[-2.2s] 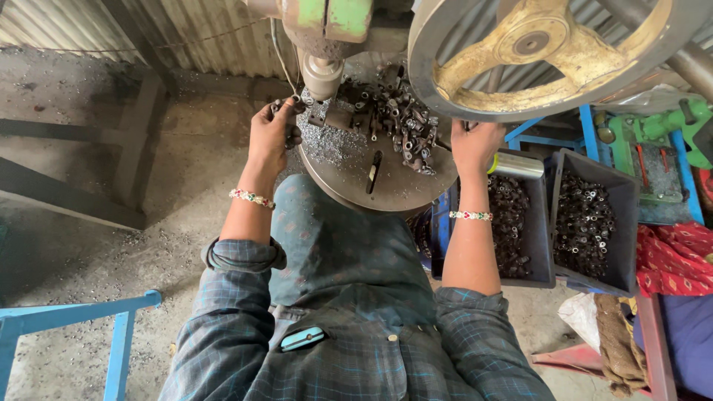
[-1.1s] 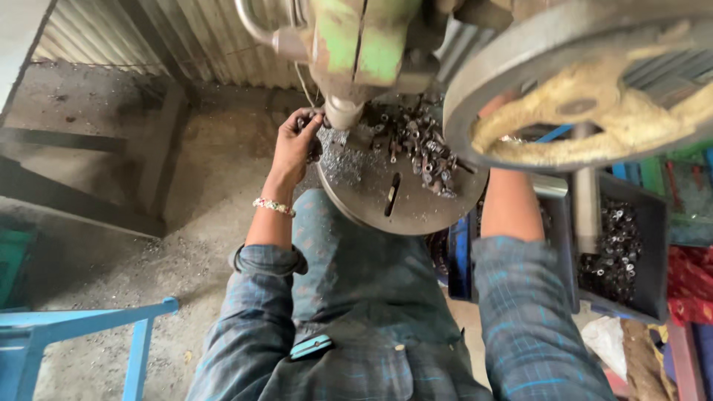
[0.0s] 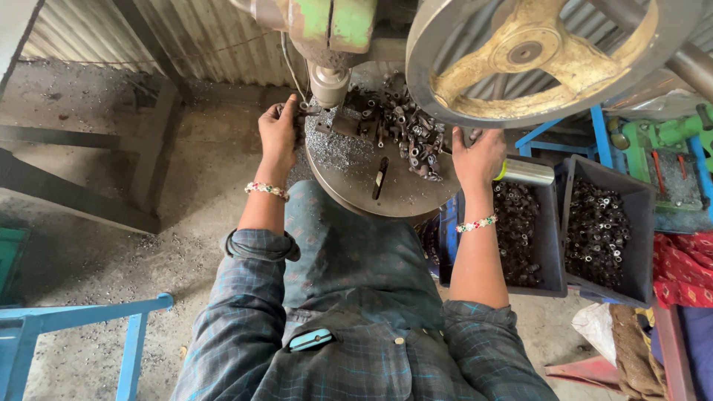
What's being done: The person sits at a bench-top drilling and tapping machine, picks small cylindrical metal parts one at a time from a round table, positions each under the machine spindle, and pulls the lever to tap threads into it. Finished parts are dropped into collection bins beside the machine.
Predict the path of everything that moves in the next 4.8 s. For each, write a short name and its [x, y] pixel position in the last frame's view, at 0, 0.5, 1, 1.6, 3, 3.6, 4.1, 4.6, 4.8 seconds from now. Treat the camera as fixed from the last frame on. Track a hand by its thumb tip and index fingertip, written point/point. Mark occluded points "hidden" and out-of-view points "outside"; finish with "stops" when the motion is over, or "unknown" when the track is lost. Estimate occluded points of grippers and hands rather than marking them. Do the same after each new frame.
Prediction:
steel machine feed lever: [498, 87] [499, 105] [572, 172] [502, 95] [484, 98] [506, 86] [683, 144] [585, 156] [506, 97]
handful of small metal parts: [299, 115] [303, 113] [305, 115] [223, 119] hidden hidden hidden hidden hidden
handful of small metal parts: hidden hidden hidden hidden [398, 154] [302, 116] [310, 102] [308, 105] [283, 107]
left hand: [291, 96]/[293, 112] [308, 97]/[308, 112] [313, 99]/[315, 111] [205, 96]/[219, 106] [407, 173]/[401, 156] [311, 117]/[305, 108] [313, 100]/[317, 99] [311, 103]/[315, 99] [283, 95]/[286, 96]
right hand: [456, 130]/[483, 126] [456, 131]/[477, 123] [464, 64]/[492, 55] [458, 134]/[488, 124] [451, 122]/[496, 101] [461, 129]/[489, 122] [455, 110]/[470, 97] [450, 63]/[475, 49] [449, 121]/[479, 108]

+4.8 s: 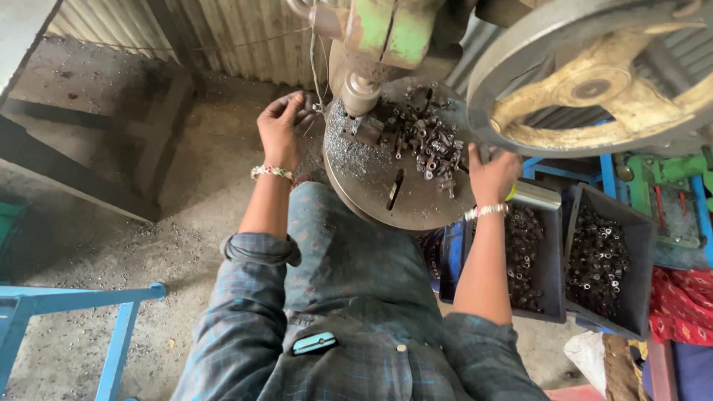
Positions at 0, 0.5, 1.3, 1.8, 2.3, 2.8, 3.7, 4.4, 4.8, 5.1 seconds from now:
steel machine feed lever: [524, 120] [522, 108] [514, 137] [565, 172] [520, 107] [496, 130] [520, 99] [515, 128] [669, 118] [571, 200]
handful of small metal parts: [303, 109] [318, 114] [326, 120] [327, 119] [257, 133] hidden hidden hidden hidden hidden
handful of small metal parts: hidden hidden hidden hidden hidden hidden [306, 123] [318, 120] stops
left hand: [305, 97]/[308, 99] [321, 95]/[318, 108] [332, 103]/[326, 115] [330, 103]/[329, 112] [265, 113]/[264, 125] [439, 206]/[446, 196] [313, 114]/[307, 111] [314, 111]/[313, 109] [324, 108]/[328, 111] [326, 110]/[330, 112]
right hand: [465, 138]/[496, 129] [469, 151]/[501, 148] [472, 152]/[494, 141] [486, 68]/[531, 52] [467, 160]/[511, 148] [459, 158]/[502, 143] [469, 153]/[518, 138] [469, 162]/[482, 159] [470, 148]/[494, 137] [474, 85]/[507, 71]

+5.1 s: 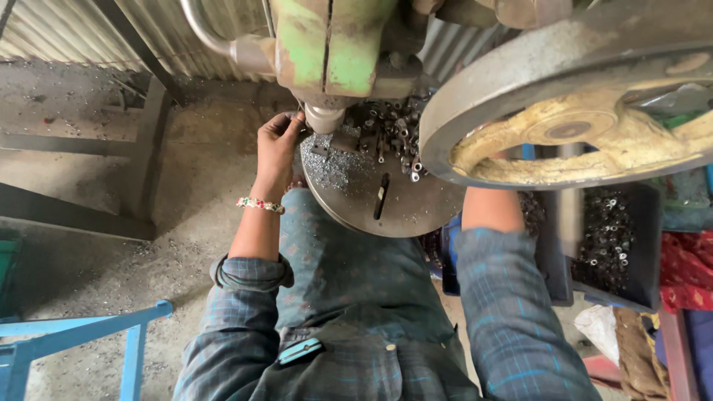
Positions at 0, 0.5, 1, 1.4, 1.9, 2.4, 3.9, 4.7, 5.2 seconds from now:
steel machine feed lever: [570, 184] [511, 97] [510, 87] [501, 117] [562, 180] [494, 141] [495, 129] [511, 96] [511, 97]
handful of small metal parts: [299, 123] [274, 124] [288, 118] [302, 127] [303, 123] [307, 182] hidden hidden hidden
handful of small metal parts: hidden hidden hidden hidden hidden hidden [281, 147] [273, 128] [291, 120]
left hand: [301, 115]/[306, 116] [269, 105]/[272, 115] [287, 99]/[285, 116] [302, 107]/[301, 122] [306, 103]/[305, 117] [322, 180]/[313, 180] [300, 142]/[290, 133] [293, 129]/[274, 119] [289, 116]/[288, 110]
right hand: [457, 69]/[491, 50] [456, 143]/[502, 124] [458, 151]/[500, 133] [455, 141]/[475, 125] [463, 59]/[506, 38] [454, 163]/[487, 130] [459, 141]/[505, 118] [463, 140]/[494, 128] [461, 140]/[493, 131]

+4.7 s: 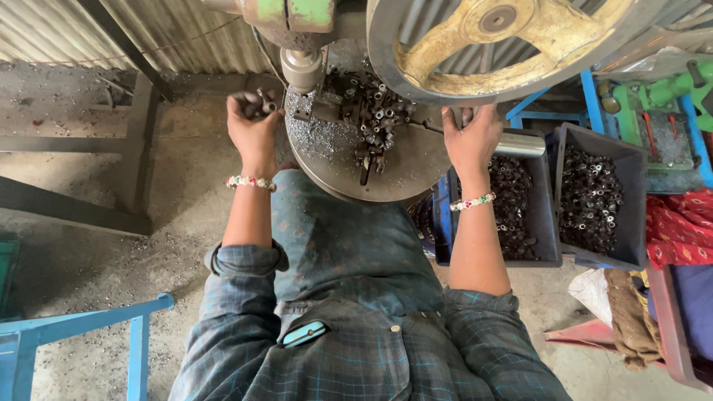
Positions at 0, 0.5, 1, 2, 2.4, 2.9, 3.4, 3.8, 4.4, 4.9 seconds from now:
steel machine feed lever: [487, 58] [487, 59] [489, 61] [631, 122] [483, 58] [481, 78] [627, 47] [543, 145] [483, 94] [456, 101]
handful of small metal parts: [258, 106] [275, 98] [280, 99] [275, 100] [269, 105] [268, 90] [288, 106] [288, 106] [235, 130] hidden
left hand: [278, 107]/[258, 97] [274, 94]/[272, 88] [281, 92]/[285, 89] [269, 90]/[268, 87] [264, 82]/[262, 95] [276, 75]/[271, 86] [285, 90]/[286, 98] [286, 84]/[288, 92] [215, 107]/[227, 111] [357, 148]/[334, 131]
right hand: [444, 107]/[473, 92] [442, 106]/[472, 94] [445, 109]/[470, 101] [431, 68]/[462, 47] [439, 106]/[465, 102] [443, 111]/[459, 99] [433, 101]/[480, 78] [444, 23]/outside [445, 124]/[485, 106] [428, 118]/[476, 93]

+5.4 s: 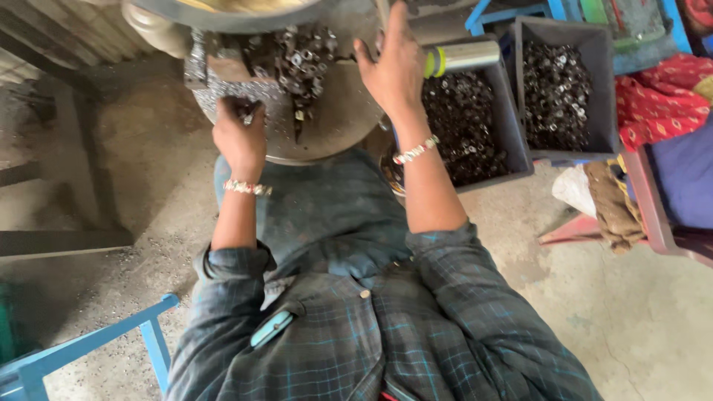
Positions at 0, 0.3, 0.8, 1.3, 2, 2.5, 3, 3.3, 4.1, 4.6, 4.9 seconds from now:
steel machine feed lever: [382, 13] [396, 23] outside [536, 49] outside outside [468, 60] [523, 11] [397, 8] stops
handful of small metal parts: [244, 109] [166, 88] [177, 76] [175, 73] [165, 72] [188, 75] [191, 82] [190, 70] hidden hidden hidden
handful of small metal parts: hidden hidden hidden hidden hidden hidden hidden hidden hidden [296, 109] [236, 103]
left hand: [262, 106]/[239, 99] [166, 82]/[157, 75] [171, 73]/[171, 65] [182, 70]/[179, 63] [150, 60]/[158, 74] [178, 54]/[181, 71] [181, 54]/[182, 66] [163, 40]/[164, 51] [311, 93]/[286, 89] [304, 123]/[293, 108] [254, 97]/[237, 89]
right hand: [359, 42]/[398, 2] [366, 38]/[400, 6] [373, 44]/[393, 30] outside [368, 48]/[400, 10] [365, 47]/[394, 17] outside outside [371, 38]/outside stops

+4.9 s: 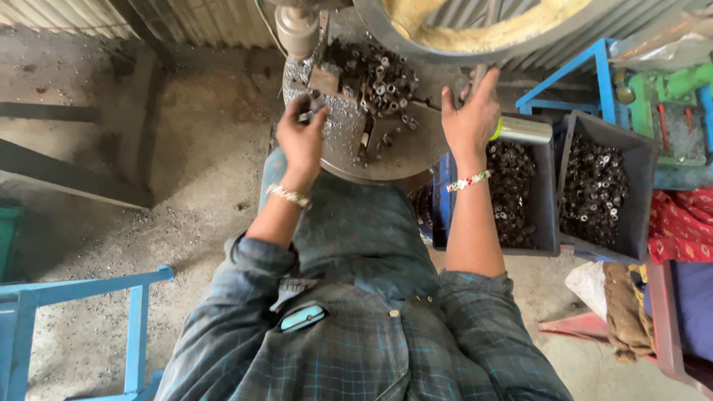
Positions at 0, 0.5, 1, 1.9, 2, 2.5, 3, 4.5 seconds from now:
steel machine feed lever: [480, 74] [494, 32] [495, 46] [675, 111] [612, 142] [641, 104] [496, 25] [499, 43]
handful of small metal parts: [309, 110] [274, 64] [273, 60] [282, 70] [279, 71] [276, 70] [276, 71] [216, 84]
left hand: [327, 110]/[314, 99] [290, 64]/[277, 52] [295, 63]/[285, 48] [284, 61]/[286, 63] [287, 61]/[284, 64] [269, 65]/[272, 64] [272, 57]/[275, 74] [200, 65]/[213, 69]
right hand: [445, 91]/[491, 66] [449, 88]/[480, 74] [450, 90]/[475, 84] [447, 70]/[481, 50] [450, 45]/[486, 23] [443, 52]/[487, 25] [445, 96]/[493, 70] [448, 88]/[489, 68]

